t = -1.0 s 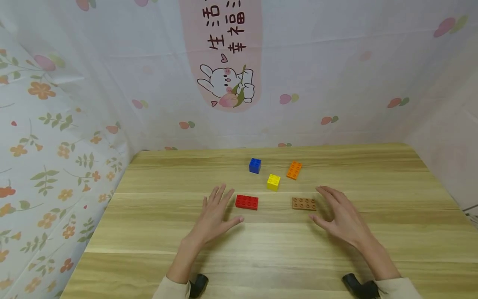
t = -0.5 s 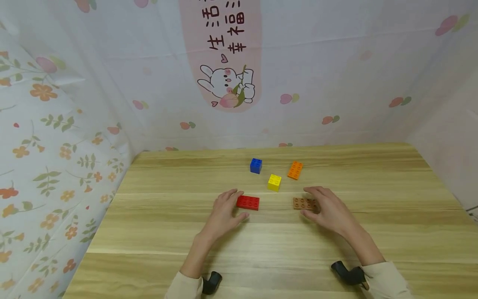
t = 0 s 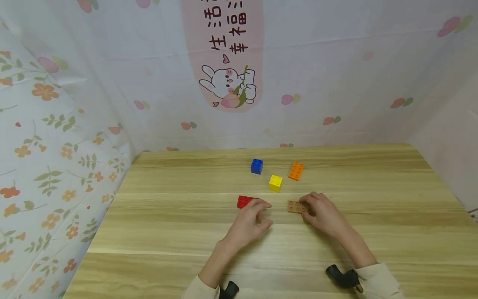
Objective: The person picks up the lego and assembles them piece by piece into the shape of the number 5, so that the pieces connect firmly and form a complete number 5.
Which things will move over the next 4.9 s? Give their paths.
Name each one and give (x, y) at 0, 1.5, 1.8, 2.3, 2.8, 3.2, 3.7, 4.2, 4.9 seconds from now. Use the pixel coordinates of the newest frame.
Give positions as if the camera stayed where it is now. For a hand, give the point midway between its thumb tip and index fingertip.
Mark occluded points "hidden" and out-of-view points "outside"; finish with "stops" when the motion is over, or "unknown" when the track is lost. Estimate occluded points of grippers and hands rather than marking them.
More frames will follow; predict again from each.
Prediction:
tan flat lego plate: (298, 207) (286, 216) stops
yellow square lego brick: (276, 183) (276, 183) (276, 183) (276, 183) (276, 182) (277, 184) (280, 188) (284, 191) (289, 197)
left hand: (274, 216) (284, 219) (282, 217) stops
right hand: (305, 209) (288, 202) (287, 191) (281, 184) (281, 184) (282, 185) (285, 189) (287, 191) (293, 197)

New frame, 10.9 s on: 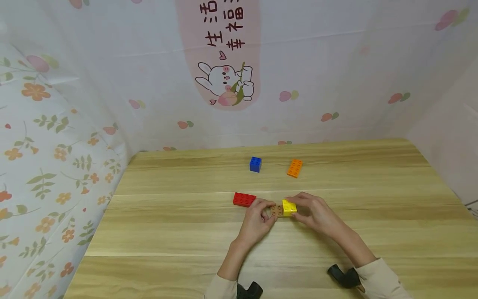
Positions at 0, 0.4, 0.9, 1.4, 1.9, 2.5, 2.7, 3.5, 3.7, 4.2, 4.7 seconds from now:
red rectangular lego brick: (244, 199) (244, 199) (244, 199) (244, 199) (244, 199) (245, 200) (245, 200) (247, 199) (250, 197) (263, 197) (270, 199)
left hand: (280, 212) (279, 212) (280, 213) (280, 213) (261, 196) (247, 200) (246, 200) (248, 199) (252, 198) (264, 198) (272, 200)

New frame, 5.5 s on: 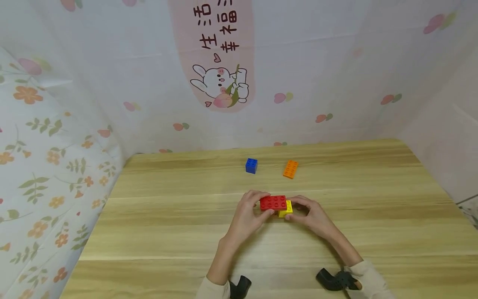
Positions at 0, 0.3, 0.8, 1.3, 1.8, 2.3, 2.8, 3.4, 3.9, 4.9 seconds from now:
left hand: (275, 204) (278, 205) (280, 205) stops

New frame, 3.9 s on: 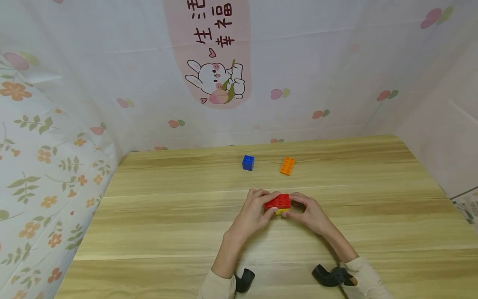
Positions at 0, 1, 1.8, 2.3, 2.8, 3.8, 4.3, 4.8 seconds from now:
left hand: (282, 202) (280, 203) (281, 202) (282, 203) (282, 203) (273, 204) (250, 190) (248, 165)

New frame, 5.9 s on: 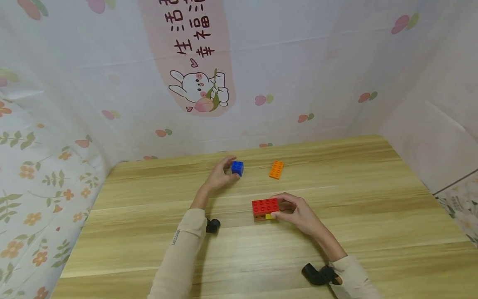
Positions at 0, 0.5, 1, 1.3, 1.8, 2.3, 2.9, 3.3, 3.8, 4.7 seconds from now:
blue square lego brick: (238, 168) (237, 168) (237, 167) (237, 168) (237, 168) (236, 167) (236, 168) (236, 169) (236, 175) (250, 185)
left hand: (240, 167) (242, 168) (240, 168) (240, 169) (240, 169) (238, 168) (238, 170) (239, 168) (239, 175) (253, 185)

